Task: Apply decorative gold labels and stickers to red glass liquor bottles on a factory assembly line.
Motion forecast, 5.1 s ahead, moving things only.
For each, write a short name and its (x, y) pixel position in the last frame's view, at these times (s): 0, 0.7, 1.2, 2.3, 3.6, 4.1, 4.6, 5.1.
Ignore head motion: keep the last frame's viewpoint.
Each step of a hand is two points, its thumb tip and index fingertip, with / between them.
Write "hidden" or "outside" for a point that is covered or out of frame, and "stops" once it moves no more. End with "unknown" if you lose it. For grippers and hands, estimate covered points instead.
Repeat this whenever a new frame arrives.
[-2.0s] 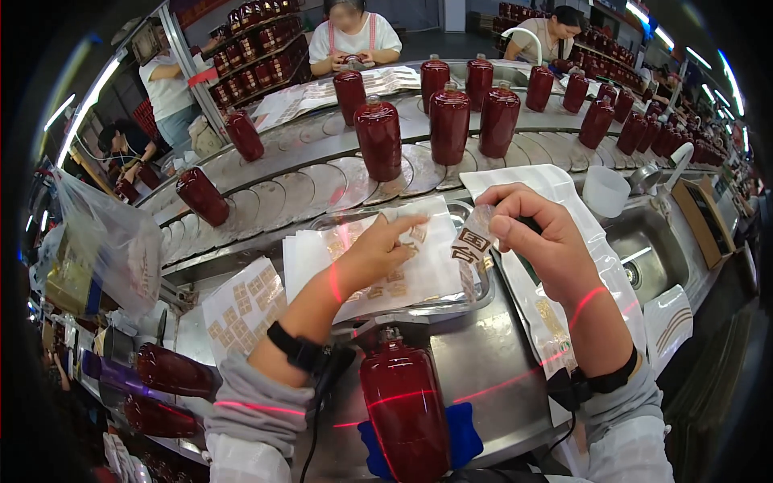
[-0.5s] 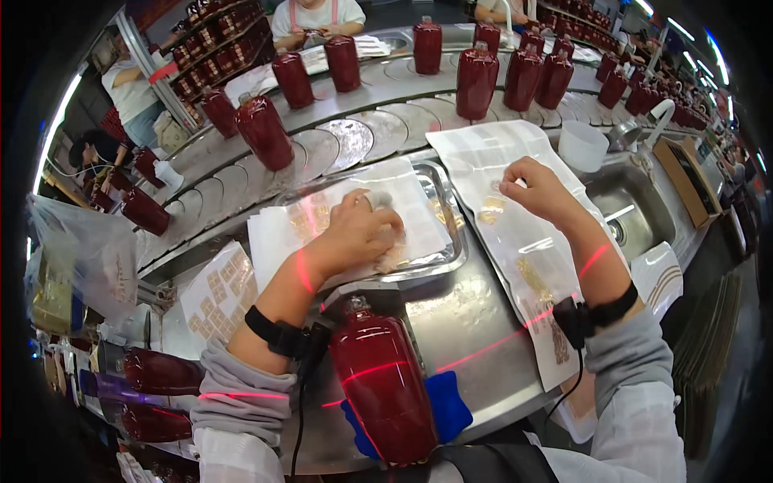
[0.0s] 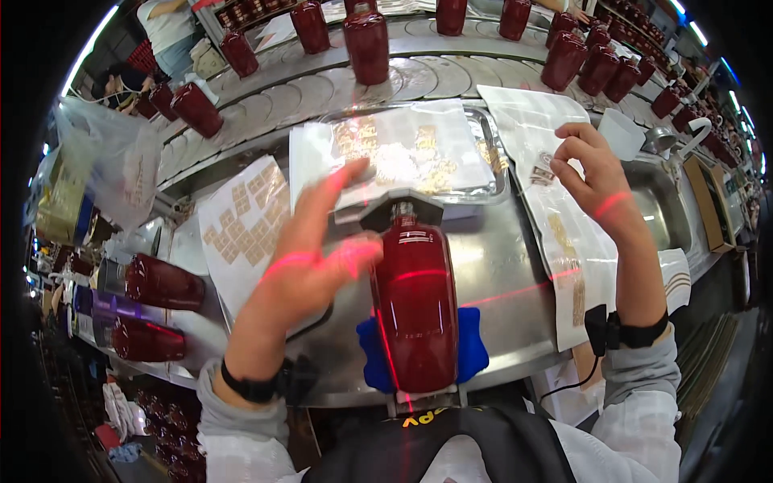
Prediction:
gold Chinese-character decal: (543, 171) (465, 301) (418, 284) (417, 283) (415, 285) (417, 284) stops
green squeegee card: hidden (533, 277) hidden (458, 240) hidden hidden (461, 259) (466, 255)
left hand: (375, 257)/(351, 170) (432, 375)/(387, 306) (406, 308)/(366, 241) (411, 313)/(365, 238) (387, 260)/(373, 218) (400, 252)/(390, 224) (397, 262)/(376, 211) (424, 317)/(422, 243)
right hand: (560, 165)/(564, 163) (491, 298)/(500, 290) (430, 255)/(443, 247) (424, 252)/(442, 248) (434, 290)/(425, 248) (447, 268)/(451, 215) (460, 237)/(458, 221) (467, 242)/(469, 221)

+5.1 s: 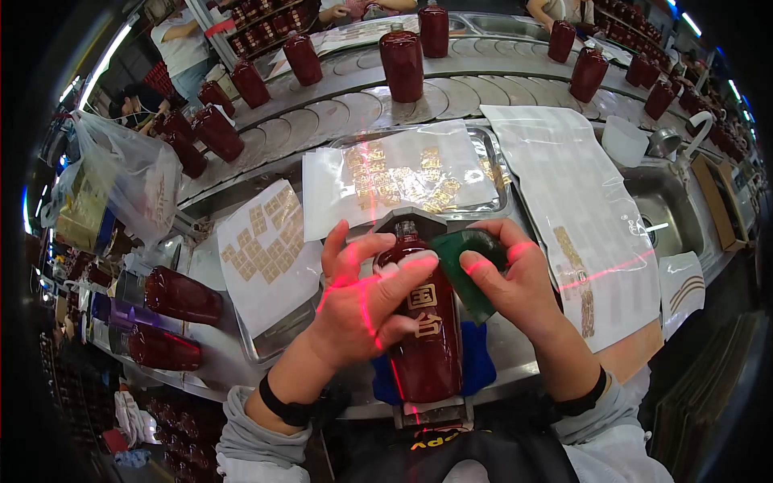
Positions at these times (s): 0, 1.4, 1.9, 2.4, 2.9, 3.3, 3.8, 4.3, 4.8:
red glass liquor bottle: (420, 320) (419, 318) (419, 319) (421, 320) (421, 320) (419, 321) (416, 320) (416, 320) (434, 331)
green squeegee card: (469, 268) (472, 313) (472, 315) (471, 314) (472, 311) (437, 274) (449, 379) (465, 398) hidden
left hand: (425, 325)/(423, 257) (434, 373)/(419, 317) (445, 358)/(429, 307) (421, 325)/(411, 270) (423, 317)/(422, 272) (397, 318)/(383, 277) (386, 320)/(367, 278) (387, 335)/(367, 292) (436, 321)/(432, 267)
right hand: (468, 255)/(471, 236) (472, 300)/(470, 284) (471, 299)/(469, 288) (467, 301)/(468, 290) (469, 301)/(470, 289) (444, 275)/(441, 244) (459, 389)/(443, 382) (466, 397)/(454, 384) (607, 253)/(587, 233)

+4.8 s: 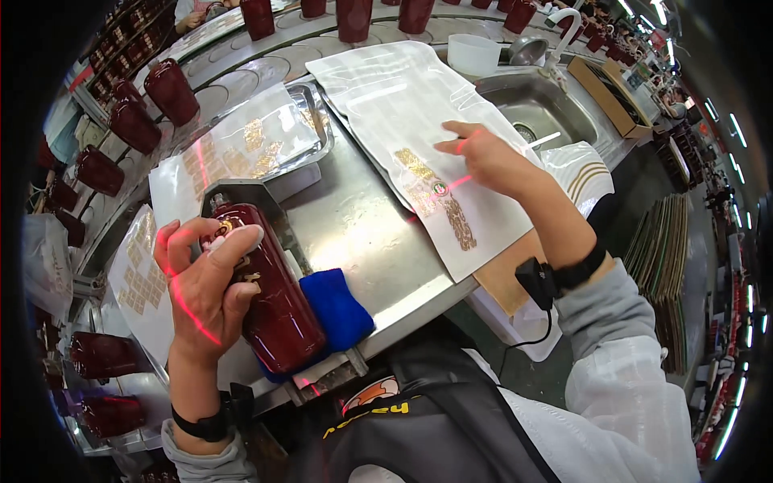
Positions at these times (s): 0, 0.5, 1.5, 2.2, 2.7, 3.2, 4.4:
gold band label with green emblem: (440, 193) (441, 188) (442, 160) (465, 122) (340, 197) (284, 333) (280, 312)
left hand: (257, 281)/(246, 231) (259, 306)/(249, 254) (240, 314)/(237, 269) (247, 303)/(242, 262) (392, 128)/(379, 100) (224, 338)/(243, 331) (237, 330)/(205, 290)
right hand: (467, 160)/(437, 147) (455, 160)/(431, 151) (455, 134)/(436, 127) (477, 85)/(482, 81) (379, 113)/(371, 83) (342, 306)/(351, 300) (320, 282)/(335, 280)

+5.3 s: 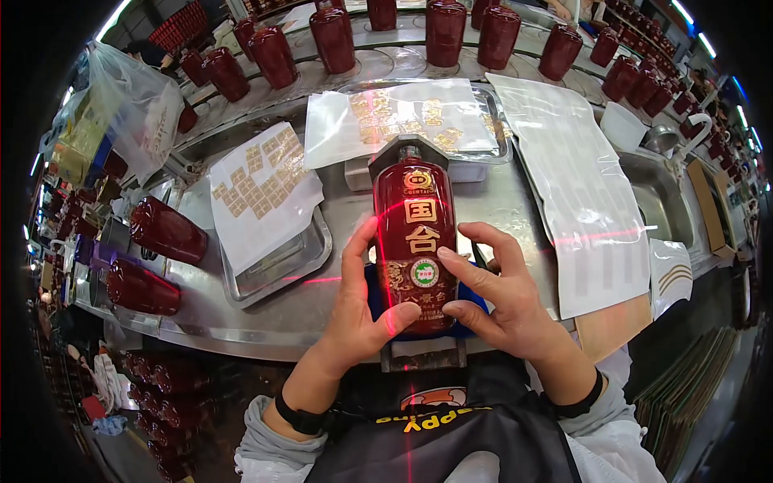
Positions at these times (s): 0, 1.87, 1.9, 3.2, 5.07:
green squeegee card: (479, 257) (435, 316) (445, 304) hidden (474, 283)
left hand: (416, 308)/(373, 222) (398, 281)/(374, 215) (400, 283)/(373, 216) (448, 330)/(412, 258) (421, 323)/(403, 258)
right hand: (449, 311)/(443, 255) (469, 335)/(452, 316) (467, 321)/(453, 297) (454, 322)/(460, 263) (446, 327)/(451, 269)

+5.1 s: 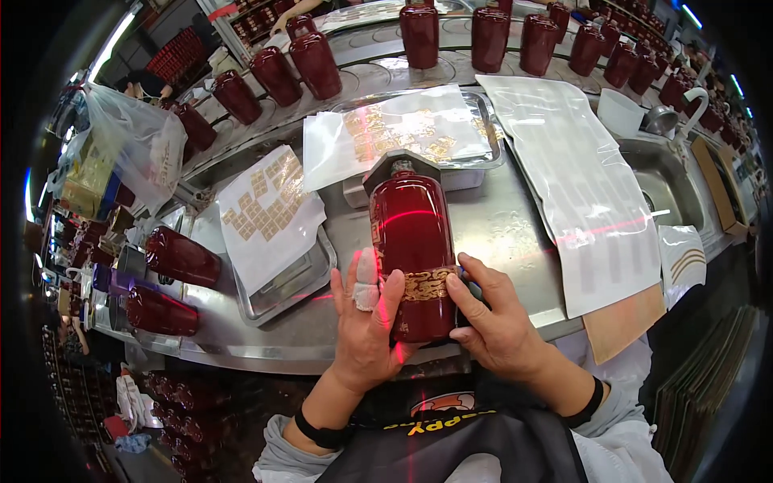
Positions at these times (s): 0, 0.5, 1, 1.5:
green squeegee card: (472, 290) (489, 299) (495, 275) hidden
left hand: (426, 332)/(400, 271) (430, 335)/(377, 263) (403, 288)/(402, 242) (385, 305)/(367, 255)
right hand: (449, 335)/(447, 278) (484, 278)/(478, 268) (501, 266)/(488, 247) (464, 294)/(475, 294)

